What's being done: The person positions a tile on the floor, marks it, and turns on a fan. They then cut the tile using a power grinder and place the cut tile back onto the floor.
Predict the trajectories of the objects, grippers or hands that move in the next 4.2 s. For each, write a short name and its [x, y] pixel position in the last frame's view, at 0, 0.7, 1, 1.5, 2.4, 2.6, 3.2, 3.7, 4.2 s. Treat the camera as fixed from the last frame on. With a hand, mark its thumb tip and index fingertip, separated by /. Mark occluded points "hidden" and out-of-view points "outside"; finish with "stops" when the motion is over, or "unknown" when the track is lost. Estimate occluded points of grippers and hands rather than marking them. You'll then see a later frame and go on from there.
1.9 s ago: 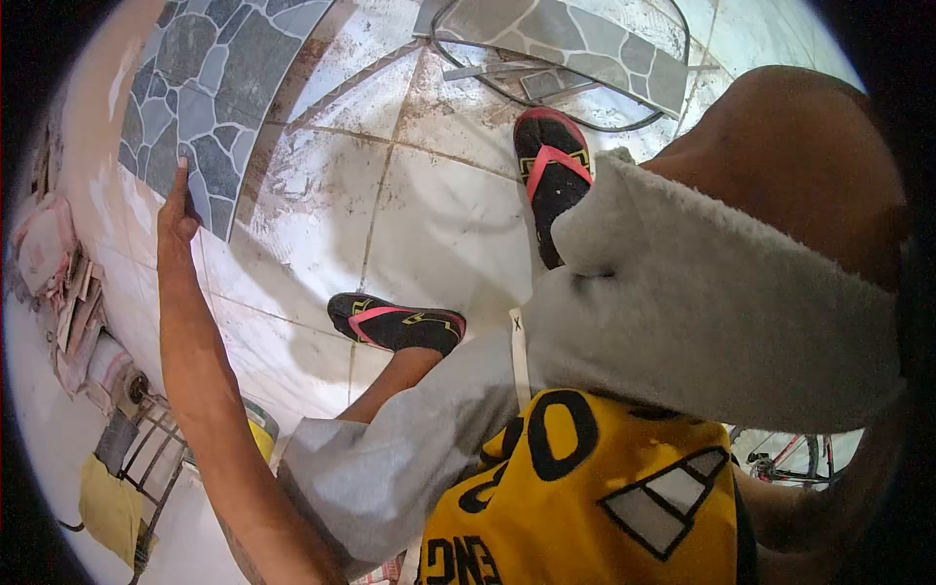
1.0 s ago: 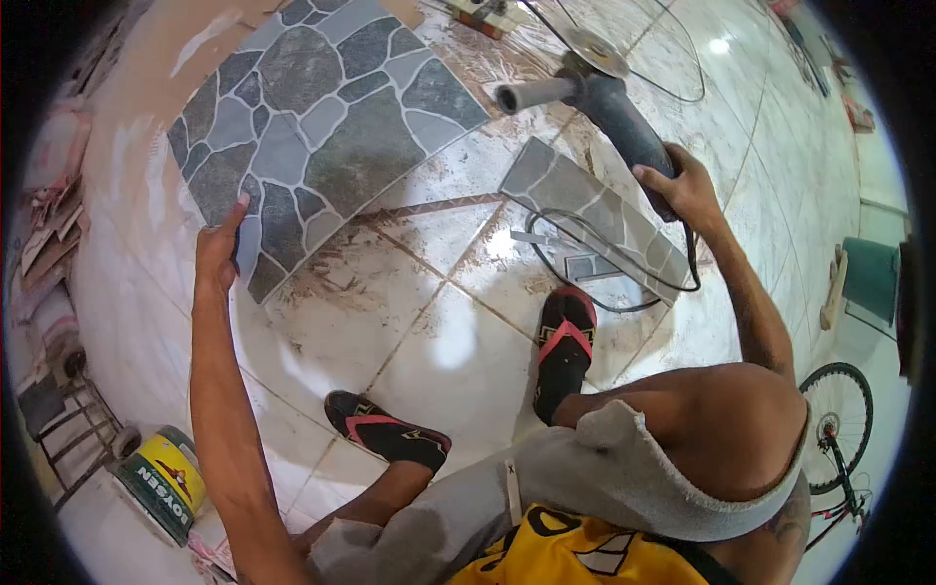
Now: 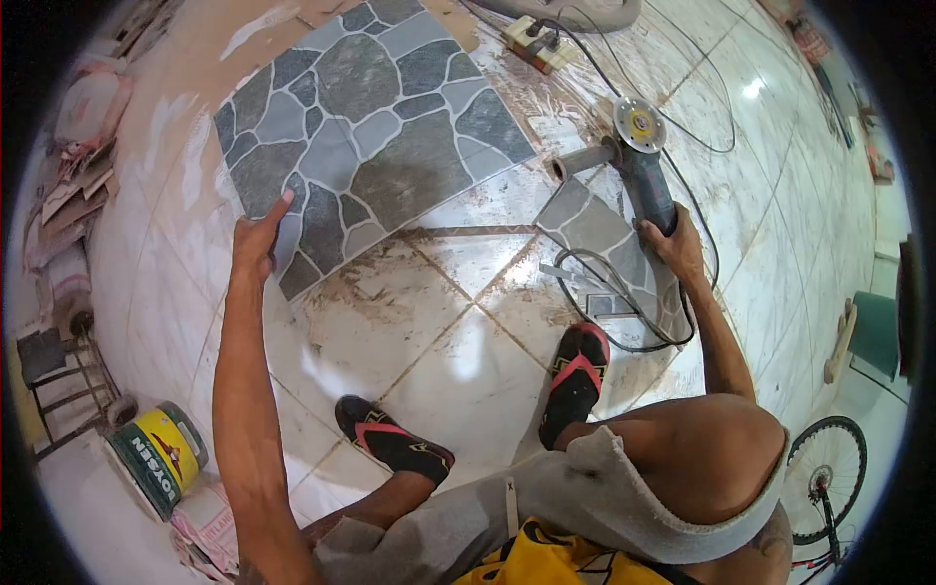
large grey stone-pattern tile: [361, 139] [362, 148] [341, 140] [356, 145] [357, 131] [357, 134] [356, 135] [359, 129] [358, 124]
left hand: [290, 196]/[285, 208] [286, 193]/[274, 208] [263, 187]/[261, 199] [268, 192]/[257, 212] [263, 198]/[258, 211] [265, 198]/[259, 210] [259, 201]/[266, 213] [258, 203]/[274, 223] [257, 204]/[274, 222]
right hand: [646, 224]/[673, 204] [485, 109]/[497, 109] [518, 92]/[517, 84] [482, 91]/[482, 75] [489, 123]/[500, 126] [516, 99]/[518, 117] [478, 152]/[456, 147] [383, 250]/[375, 219] [373, 226]/[375, 195]

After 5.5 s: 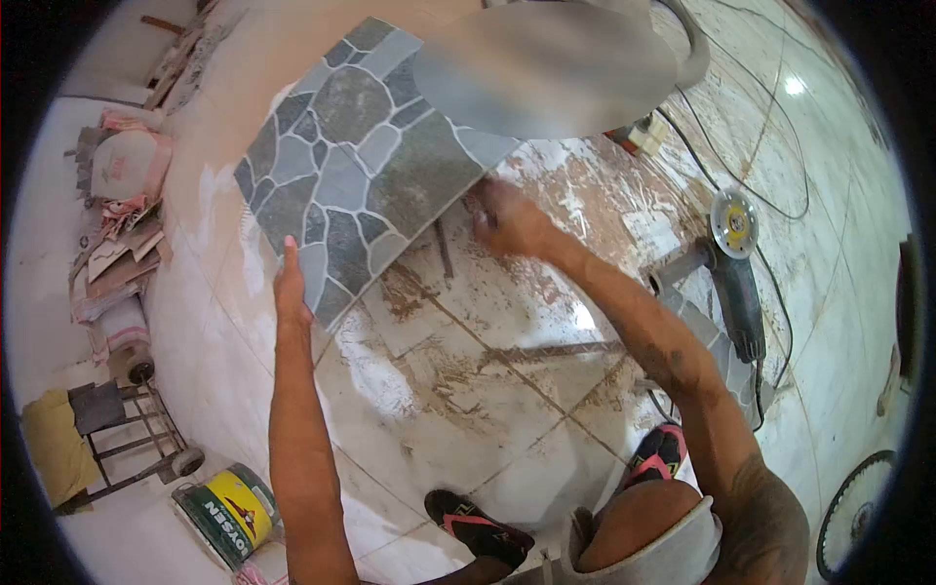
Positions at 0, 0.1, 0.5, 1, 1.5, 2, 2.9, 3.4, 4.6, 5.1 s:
large grey stone-pattern tile: [363, 158] [372, 159] [370, 159] [373, 164] [364, 180] [379, 176] [380, 167] [364, 172] [357, 172] [352, 126]
corded angle grinder: [736, 281] [736, 281] [736, 281] [736, 281] [736, 281] [736, 281] [736, 264] [826, 339] [525, 92] outside
left hand: [288, 238]/[313, 244] [290, 239]/[315, 245] [287, 238]/[308, 245] [286, 242]/[307, 251] [279, 246]/[300, 254] [281, 244]/[301, 253] [297, 240]/[267, 205] [289, 245]/[262, 226] [281, 299]/[295, 265] [272, 319]/[278, 278]
right hand: [471, 225]/[473, 187] [498, 168]/[511, 142] [520, 98]/[541, 103] [549, 134]/[548, 131] [556, 198]/[555, 196] [577, 218]/[576, 219] [735, 308]/[758, 292] [774, 423]/[824, 357] [441, 158]/[555, 97] outside

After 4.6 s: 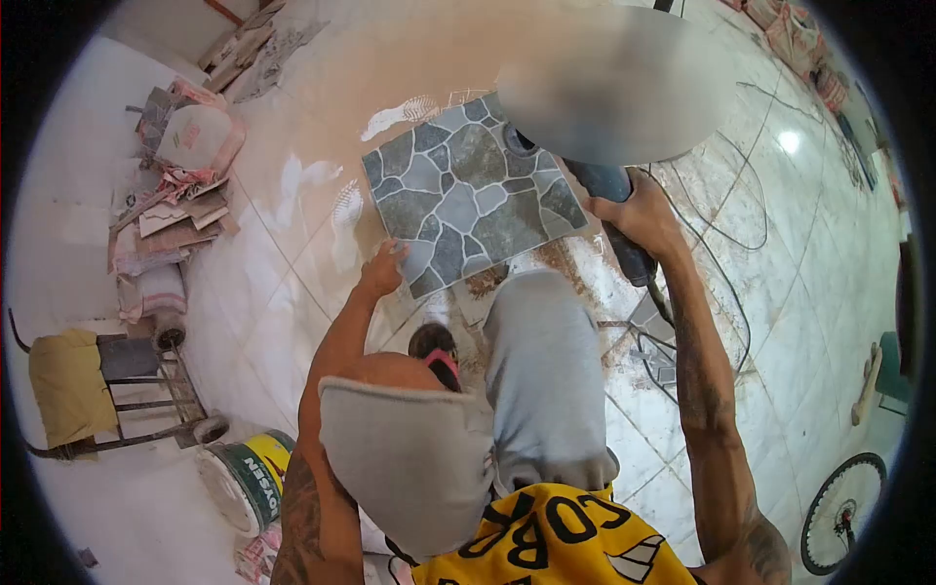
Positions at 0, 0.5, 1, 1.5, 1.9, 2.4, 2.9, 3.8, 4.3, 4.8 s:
corded angle grinder: [607, 187] [647, 146] [525, 89] [460, 95] [439, 130] [418, 150] [412, 135] [414, 121] [408, 123] [404, 121]
left hand: [392, 271]/[408, 249] [398, 280]/[404, 253] [402, 197]/[389, 171] [432, 122]/[410, 87] [405, 149]/[391, 119] [395, 172]/[385, 148] [388, 156]/[380, 129] [431, 131]/[429, 137] [424, 128]/[424, 135] [424, 127]/[424, 136]
right hand: [593, 204]/[613, 188] [631, 180]/[648, 160] [521, 135]/[538, 124] [455, 129]/[479, 134] [432, 162]/[450, 155] [426, 206]/[446, 182] [418, 189]/[439, 168] [418, 175]/[445, 162] stops

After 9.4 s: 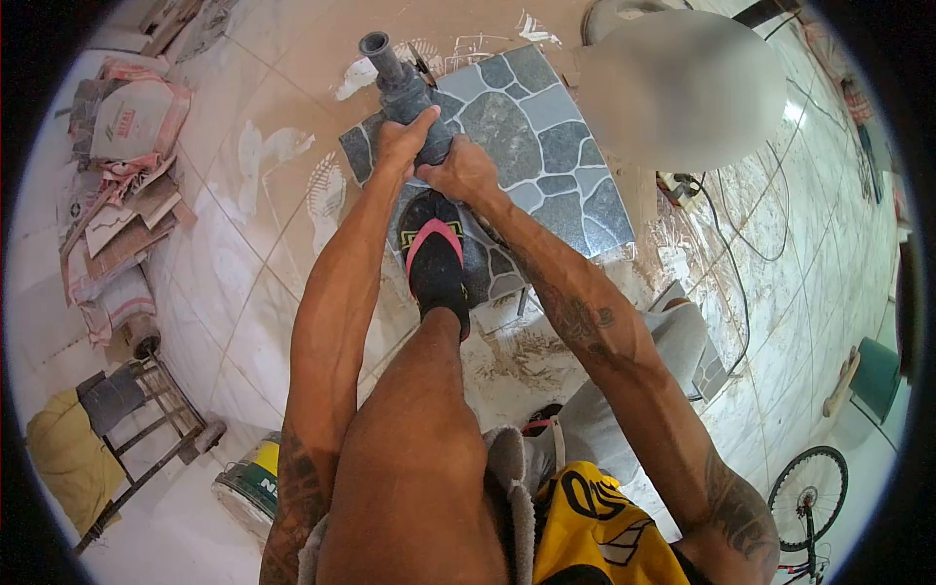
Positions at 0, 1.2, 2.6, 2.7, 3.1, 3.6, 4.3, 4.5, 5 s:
corded angle grinder: [409, 104] [414, 114] [422, 126] [423, 126] [424, 131] [426, 136] [430, 140] [430, 137] [430, 124]
left hand: [435, 110]/[432, 122] [441, 120]/[437, 130] [450, 135]/[445, 146] [451, 136]/[445, 148] [453, 140]/[449, 151] [456, 144]/[452, 157] [459, 151]/[454, 166] [458, 149]/[453, 162] [453, 137]/[448, 146]
right hand: [421, 172]/[454, 156] [426, 184]/[460, 168] [435, 202]/[472, 180] [435, 203]/[472, 182] [438, 207]/[473, 187] [441, 213]/[474, 194] [442, 220]/[476, 201] [441, 217]/[474, 201] [439, 202]/[475, 189]

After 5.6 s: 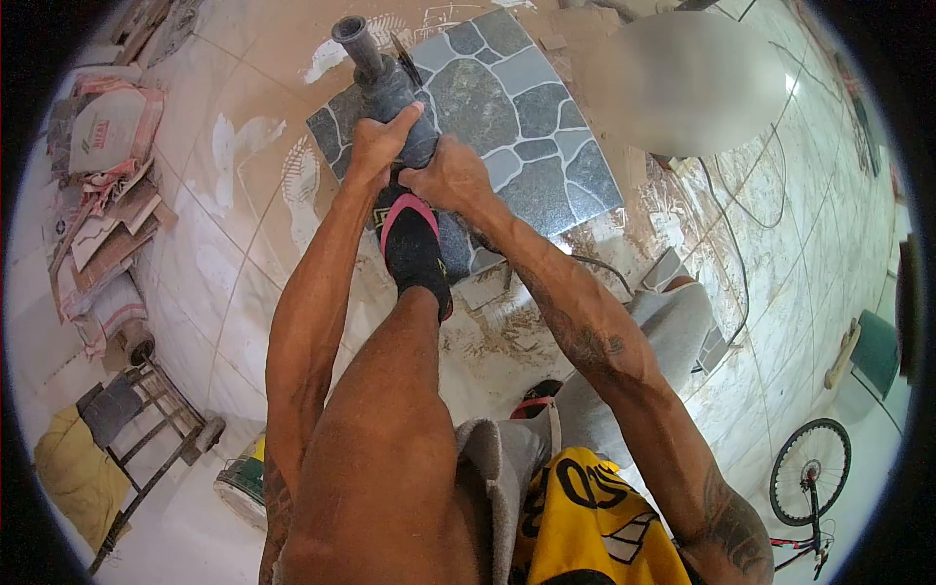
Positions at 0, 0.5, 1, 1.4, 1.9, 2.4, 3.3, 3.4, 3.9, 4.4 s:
corded angle grinder: [392, 98] [386, 91] [382, 83] [388, 91] [391, 99] [397, 105] [402, 115] [403, 115] [404, 119] [406, 122]
left hand: [417, 108]/[415, 120] [413, 99]/[410, 114] [407, 90]/[402, 107] [411, 99]/[405, 114] [417, 106]/[413, 123] [421, 114]/[418, 126] [427, 125]/[424, 136] [427, 126]/[425, 137] [429, 131]/[424, 144] [431, 135]/[423, 146]
right hand: [405, 179]/[443, 159] [400, 168]/[435, 149] [398, 158]/[430, 142] [401, 168]/[432, 152] [406, 178]/[440, 157] [411, 186]/[445, 168] [413, 198]/[452, 175] [413, 200]/[453, 176] [416, 203]/[453, 180] [417, 208]/[456, 186]

